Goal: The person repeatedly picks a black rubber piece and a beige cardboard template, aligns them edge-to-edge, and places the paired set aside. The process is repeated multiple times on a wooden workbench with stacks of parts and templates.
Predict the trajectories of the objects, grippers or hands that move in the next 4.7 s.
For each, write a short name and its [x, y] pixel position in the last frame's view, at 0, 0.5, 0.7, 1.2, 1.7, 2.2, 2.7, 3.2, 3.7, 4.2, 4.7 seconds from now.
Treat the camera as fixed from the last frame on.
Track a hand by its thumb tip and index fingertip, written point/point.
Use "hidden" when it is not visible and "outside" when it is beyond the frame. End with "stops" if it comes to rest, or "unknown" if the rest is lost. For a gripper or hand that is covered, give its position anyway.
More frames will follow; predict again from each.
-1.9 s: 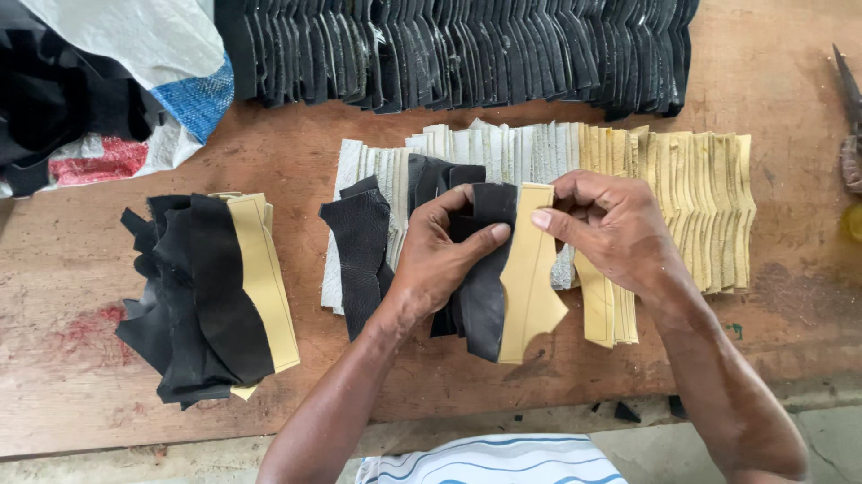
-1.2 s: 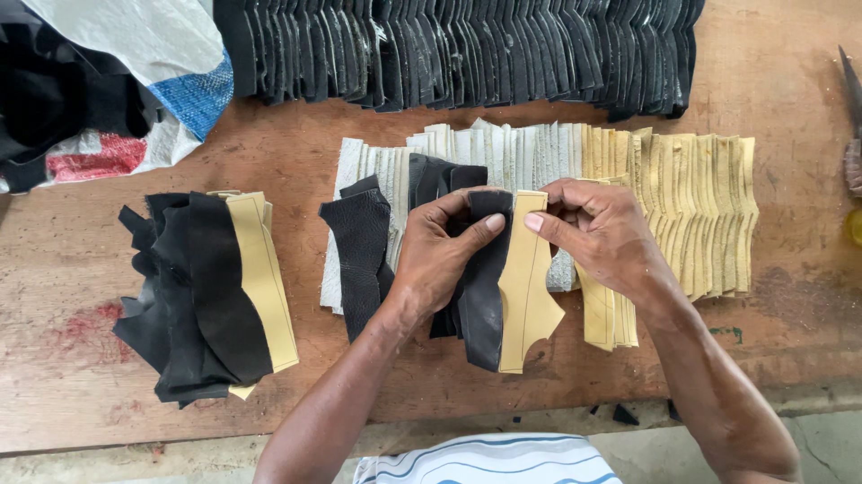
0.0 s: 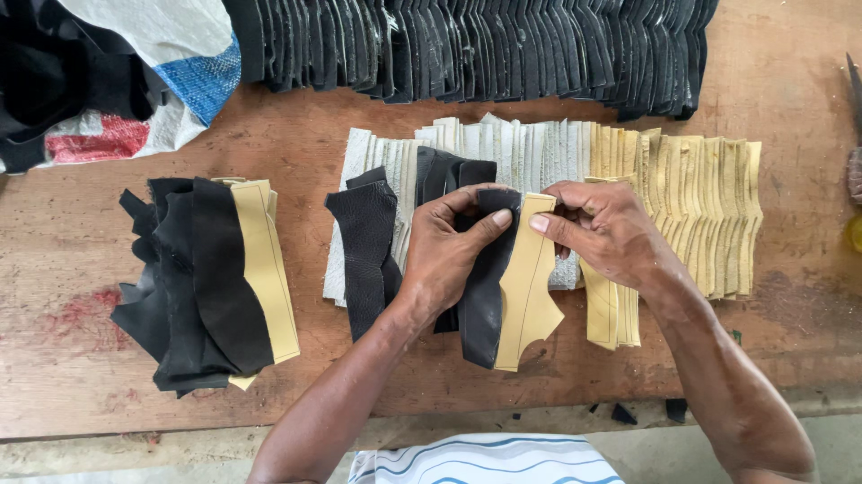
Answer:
black notched rubber piece: [483, 282] [486, 283] [486, 284] [483, 284] [482, 284] [483, 285] [484, 284] [482, 284] [478, 292] [470, 309] [483, 290]
wide pointed beige template: [528, 285] [531, 287] [529, 285] [527, 284] [525, 286] [526, 286] [528, 287] [524, 286] [520, 293] [513, 306] [527, 293]
right hand: [535, 224]/[533, 220] [539, 222]/[530, 221] [536, 224]/[531, 224] [530, 225]/[539, 228] [526, 223]/[534, 227] [524, 218]/[543, 231] [525, 217]/[530, 230] [525, 223]/[530, 231] [525, 216]/[526, 218] [519, 225]/[523, 222] [528, 230]/[549, 248]

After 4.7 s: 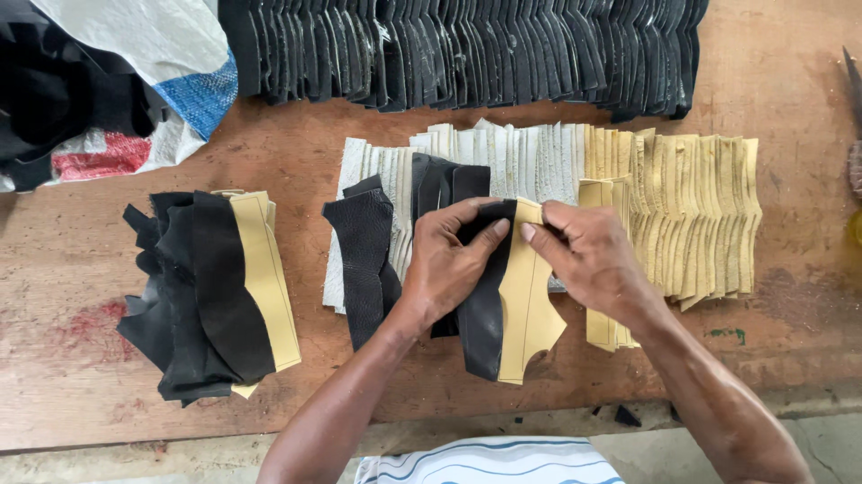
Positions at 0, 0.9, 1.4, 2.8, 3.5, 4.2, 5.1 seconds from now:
black notched rubber piece: [483, 293] [560, 248] [542, 283] [549, 246] [545, 251] [540, 257] [539, 260]
wide pointed beige template: [528, 296] [518, 221] [497, 268] [500, 221] [499, 222] [496, 225] [496, 240]
left hand: [506, 225]/[509, 208] [516, 248]/[516, 213] [517, 249]/[521, 227] [517, 237]/[517, 216] [518, 236]/[516, 211] [516, 235]/[517, 216] [521, 238]/[515, 209]
right hand: [527, 233]/[549, 250] [560, 239]/[553, 215] [541, 250]/[542, 232] [542, 240]/[543, 212] [535, 241]/[537, 212] [531, 243]/[531, 218] [542, 212]/[535, 191]

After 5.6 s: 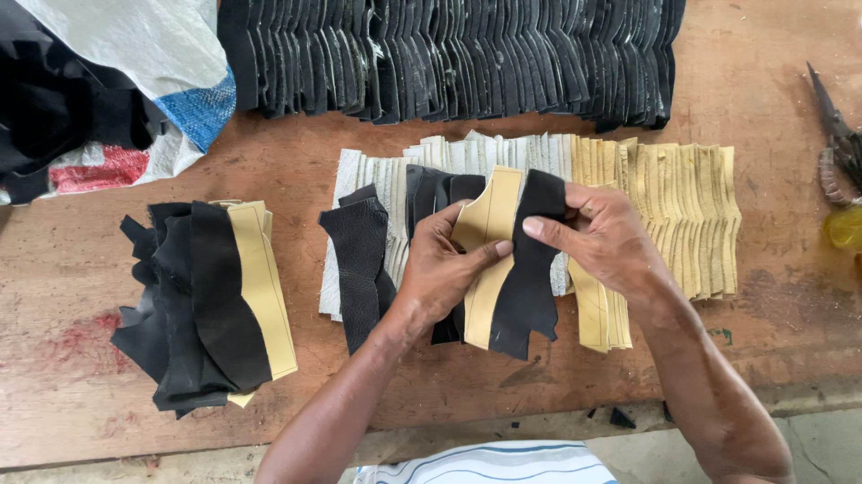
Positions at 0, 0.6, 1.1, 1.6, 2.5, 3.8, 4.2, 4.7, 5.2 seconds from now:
black notched rubber piece: [531, 265] [532, 267] [527, 273] [530, 277] [538, 285] [530, 291] [535, 294] [532, 299] [534, 304]
wide pointed beige template: [489, 245] [488, 239] [484, 256] [486, 258] [495, 277] [486, 278] [490, 283] [488, 287] [490, 293]
left hand: [510, 246]/[506, 221] [508, 243]/[504, 218] [500, 230]/[500, 210] [505, 238]/[504, 218] [509, 257]/[512, 227] [502, 235]/[501, 208] stops
right hand: [531, 227]/[526, 206] [532, 239]/[532, 216] [522, 239]/[514, 217] [525, 242]/[519, 221] [523, 251]/[512, 228] [527, 238]/[524, 215] [524, 241]/[524, 219] [522, 241]/[523, 222] [521, 244]/[521, 228]

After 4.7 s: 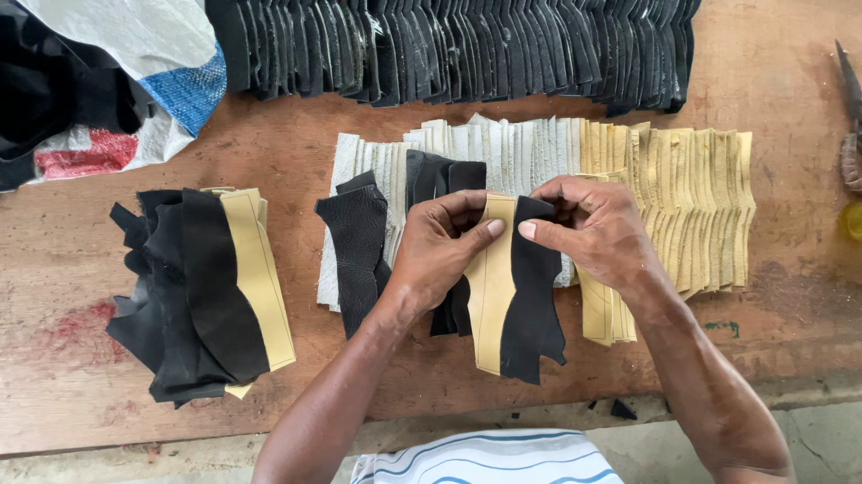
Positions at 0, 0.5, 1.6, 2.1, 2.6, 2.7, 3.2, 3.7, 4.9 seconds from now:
black notched rubber piece: [535, 289] [536, 294] [533, 297] [525, 299] [534, 302] [532, 304] [527, 277] [432, 210] [236, 285]
wide pointed beige template: [490, 276] [492, 282] [487, 285] [485, 294] [489, 292] [488, 294] [484, 278] [417, 263] [286, 289]
left hand: [501, 224]/[503, 201] [505, 225]/[507, 212] [503, 218]/[508, 217] [498, 219]/[502, 216] [500, 220]/[507, 210] [502, 223]/[509, 210] [507, 231]/[504, 178] [368, 292]/[330, 268] [465, 303]/[464, 280]
right hand: [526, 229]/[527, 209] [525, 232]/[525, 216] [522, 232]/[522, 223] [515, 230]/[515, 222] [521, 223]/[525, 222] [520, 224]/[522, 224] [519, 263]/[519, 244] [506, 200]/[510, 157] [601, 214]/[592, 167]

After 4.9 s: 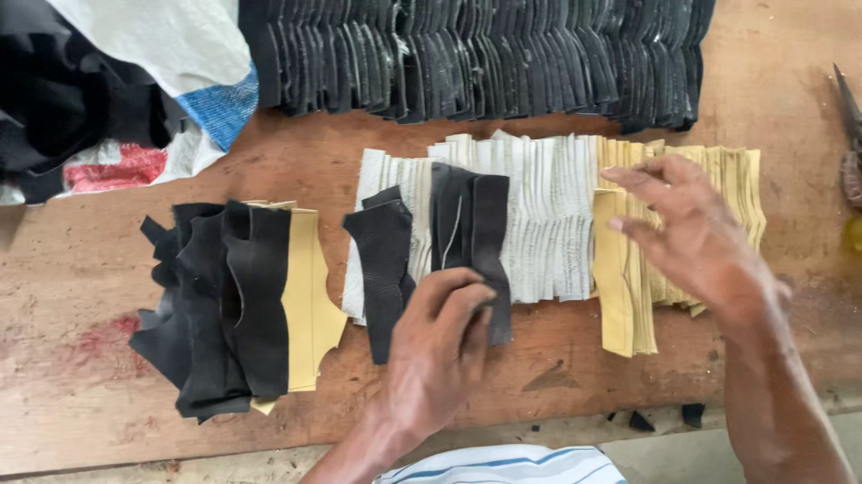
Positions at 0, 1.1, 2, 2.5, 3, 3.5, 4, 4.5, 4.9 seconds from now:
narrow beige template: [613, 272] [721, 409] [559, 288] [704, 410] [830, 413] [584, 317] [588, 284] [603, 270] [609, 271]
black rubber strip: [490, 245] [490, 245] [497, 274] [594, 370] [791, 416] [523, 302] [494, 283] [505, 240] [523, 254]
left hand: [484, 316]/[484, 293] [598, 261]/[615, 230] [512, 242]/[501, 204] [533, 269]/[519, 231] [538, 270]/[535, 243] [503, 274]/[528, 265] [491, 255]/[508, 248] [495, 233]/[510, 220] [524, 238]/[534, 214]
right hand: [613, 228]/[604, 182] [694, 312]/[700, 291] [511, 267]/[507, 254] [675, 387]/[638, 373] [753, 372]/[712, 374] [556, 267]/[553, 252] [591, 248]/[577, 197] [601, 258]/[593, 215] [609, 236]/[594, 216]

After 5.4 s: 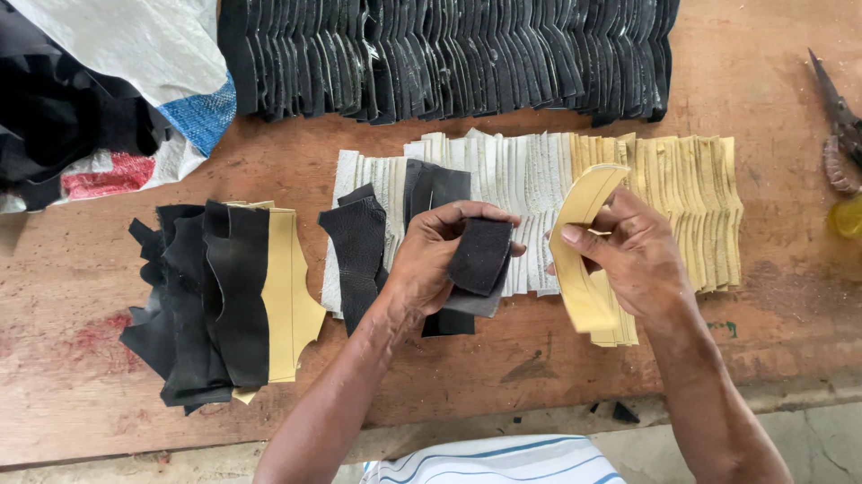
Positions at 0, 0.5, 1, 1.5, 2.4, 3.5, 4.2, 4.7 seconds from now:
narrow beige template: [574, 249] [554, 237] [551, 229] [547, 235] [542, 248] stops
black rubber strip: [481, 259] [496, 237] [499, 250] [502, 242] [501, 253] stops
left hand: [495, 235]/[504, 218] [499, 239]/[500, 215] [504, 245]/[504, 214] [507, 246]/[506, 216] [519, 253]/[515, 225] [512, 244]/[510, 221] stops
right hand: [567, 233]/[567, 201] [549, 244]/[548, 216] [542, 243]/[544, 216] [539, 246]/[541, 221] [544, 254]/[537, 230] [530, 246]/[528, 225] stops

